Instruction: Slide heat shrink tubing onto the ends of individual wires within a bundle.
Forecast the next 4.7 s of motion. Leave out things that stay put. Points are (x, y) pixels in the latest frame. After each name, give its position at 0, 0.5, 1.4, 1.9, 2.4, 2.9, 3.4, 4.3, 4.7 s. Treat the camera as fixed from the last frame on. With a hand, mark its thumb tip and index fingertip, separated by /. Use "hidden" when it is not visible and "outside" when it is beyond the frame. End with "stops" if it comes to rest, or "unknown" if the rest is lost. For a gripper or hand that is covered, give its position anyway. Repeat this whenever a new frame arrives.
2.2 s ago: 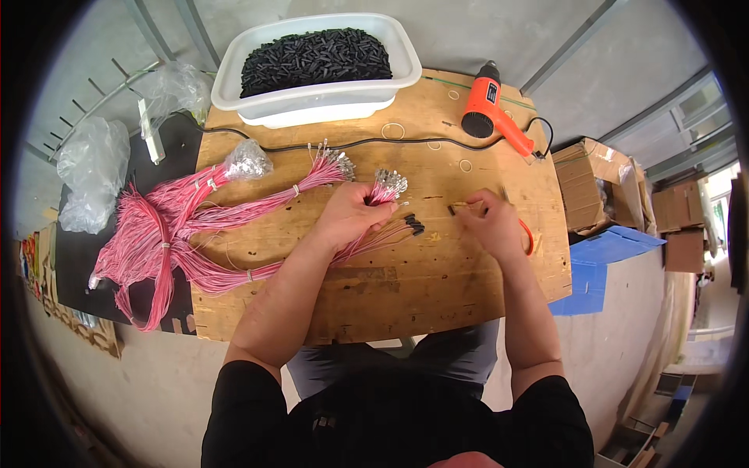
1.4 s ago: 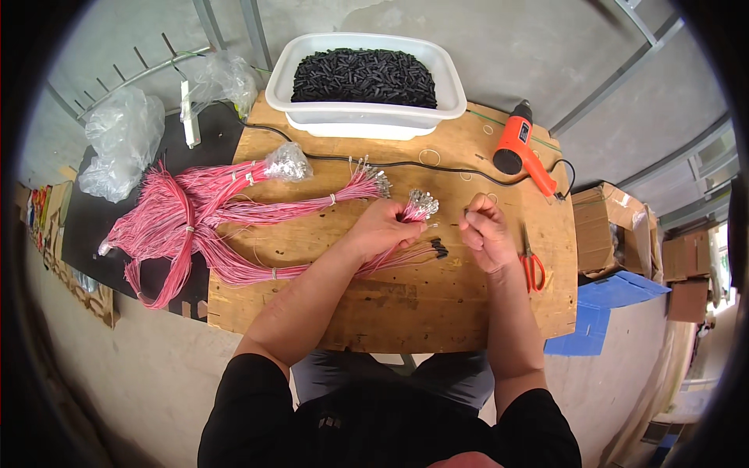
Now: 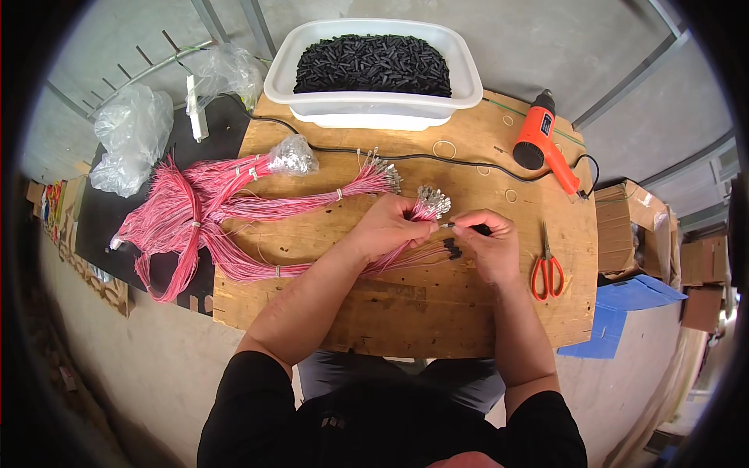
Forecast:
handful of black heat shrink tubes: (481, 229) (479, 231) hidden hidden hidden (470, 228) (471, 228) (487, 228) (501, 221)
right hand: (457, 228)/(457, 221) (456, 229)/(455, 225) (465, 217)/(456, 218) (459, 220)/(452, 221) (470, 212)/(462, 215) (445, 226)/(444, 223) (448, 229)/(448, 229) (487, 206)/(477, 201) (503, 201)/(494, 195)

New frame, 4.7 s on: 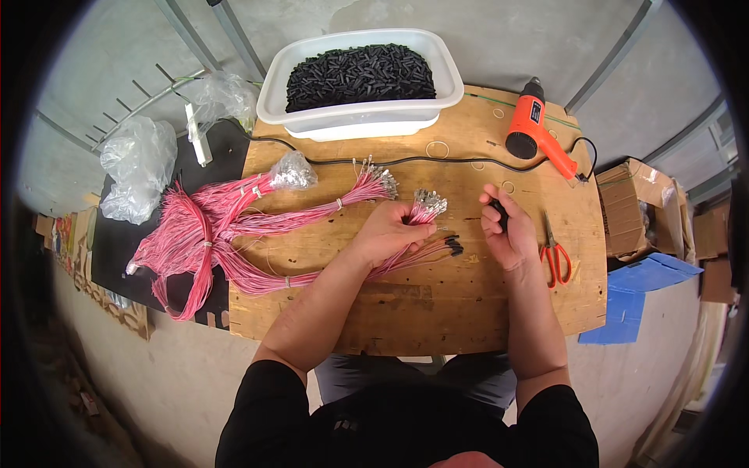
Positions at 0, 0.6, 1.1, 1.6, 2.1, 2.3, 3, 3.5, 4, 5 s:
handful of black heat shrink tubes: (500, 214) (489, 224) (482, 238) (476, 221) (477, 223) (476, 222) (478, 222) (477, 239) (478, 247) (475, 219)
black heat shrink tube: hidden hidden (457, 217) (449, 220) (449, 220) (448, 220) (449, 222) (453, 224) (447, 229) hidden
right hand: (500, 194)/(490, 189) (485, 203)/(476, 193) (466, 216)/(455, 207) (456, 222)/(457, 215) (454, 223)/(456, 218) (454, 223)/(455, 218) (455, 222)/(456, 218) (465, 215)/(456, 217) (458, 221)/(452, 222) (455, 221)/(450, 216)

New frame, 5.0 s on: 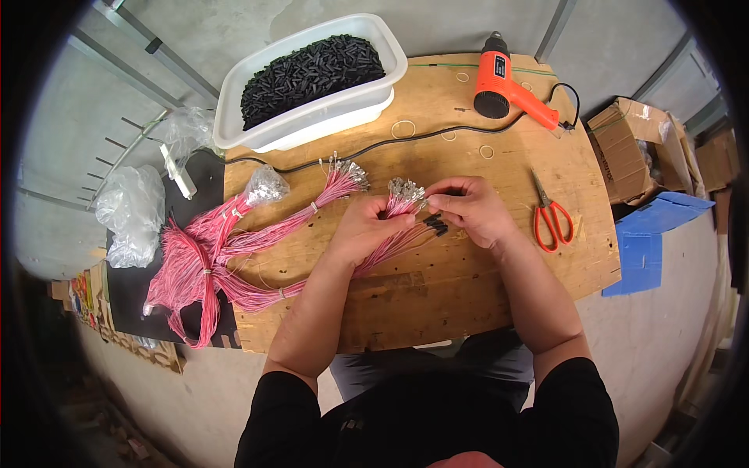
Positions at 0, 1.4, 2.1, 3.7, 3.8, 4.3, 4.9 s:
handful of black heat shrink tubes: (454, 193) (465, 199) (476, 188) (455, 194) (454, 194) (454, 198) (461, 209)
black heat shrink tube: hidden hidden (463, 170) (426, 200) (425, 200) (423, 203) (433, 197)
right hand: (433, 199)/(428, 195) (453, 180)/(437, 175) (470, 167)/(456, 157) (433, 199)/(432, 194) (433, 200)/(432, 195) (431, 204)/(428, 199) (444, 186)/(436, 189)

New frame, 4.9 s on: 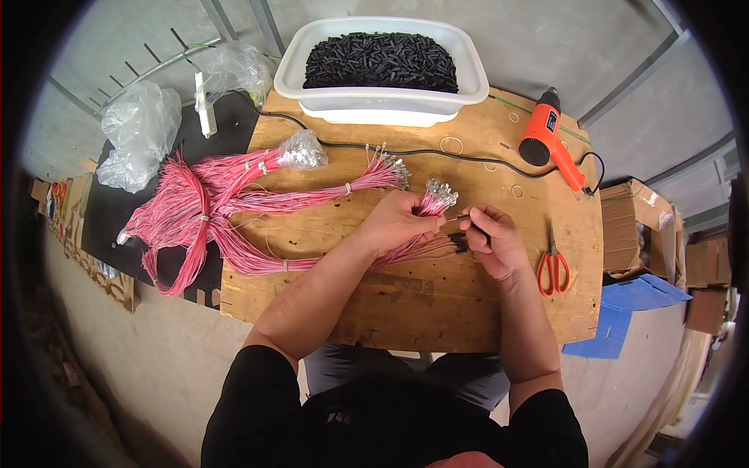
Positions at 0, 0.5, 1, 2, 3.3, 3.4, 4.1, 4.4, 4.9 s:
handful of black heat shrink tubes: (485, 235) (483, 240) (486, 239) (482, 223) (494, 225) (494, 226) (484, 219) stops
black heat shrink tube: hidden hidden hidden hidden (484, 204) (482, 205) (459, 215) (455, 217) (454, 220)
right hand: (476, 209)/(467, 209) (471, 212)/(463, 213) (473, 212)/(465, 213) (459, 219)/(458, 221) (492, 203)/(483, 191) (492, 202)/(481, 192) (465, 219)/(462, 210) stops

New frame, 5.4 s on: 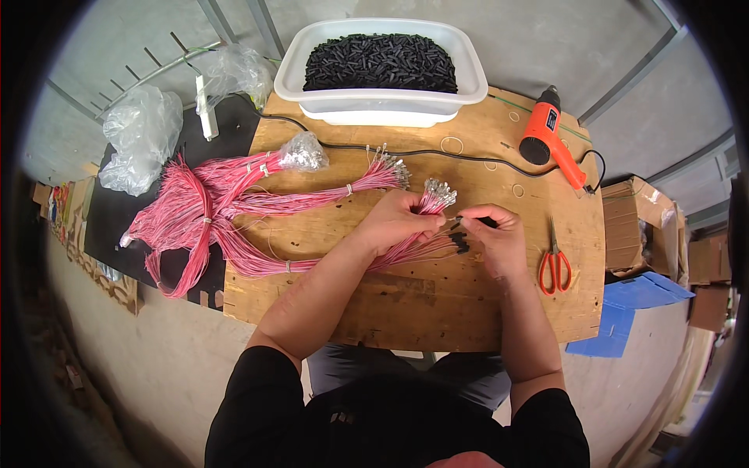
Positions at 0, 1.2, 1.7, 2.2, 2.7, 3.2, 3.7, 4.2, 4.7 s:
handful of black heat shrink tubes: (488, 221) (479, 243) (493, 228) (489, 215) (479, 220) (479, 218) (474, 224) (496, 223) (501, 224)
left hand: (443, 221)/(438, 223) (443, 223)/(439, 226) (441, 230)/(434, 229) (438, 228)/(439, 223) (427, 219)/(440, 216) (437, 227)/(437, 224) stops
right hand: (464, 221)/(462, 214) (466, 214)/(457, 216) (485, 202)/(478, 204) (471, 212)/(466, 209) (457, 221)/(454, 215) (457, 220)/(454, 213) (453, 224)/(451, 224) (495, 201)/(482, 192) (498, 200)/(497, 192)

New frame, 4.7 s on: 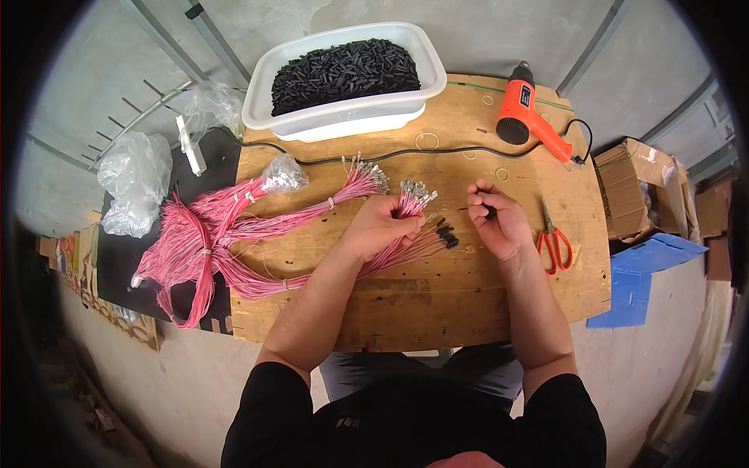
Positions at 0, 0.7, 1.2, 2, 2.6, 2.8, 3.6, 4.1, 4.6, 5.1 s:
handful of black heat shrink tubes: (489, 212) (494, 202) (494, 202) (475, 227) (469, 211) (468, 211) (470, 214) (470, 213) (470, 230) (468, 237)
black heat shrink tube: hidden hidden (486, 185) (450, 206) (441, 212) (441, 212) (440, 216) stops
right hand: (483, 188)/(480, 180) (497, 183)/(483, 174) (496, 178)/(485, 177) (459, 201)/(453, 200) (447, 214)/(447, 207) (447, 215)/(447, 208) (448, 218)/(448, 210) (446, 218)/(446, 210) (454, 205)/(448, 206) (446, 211)/(442, 211)

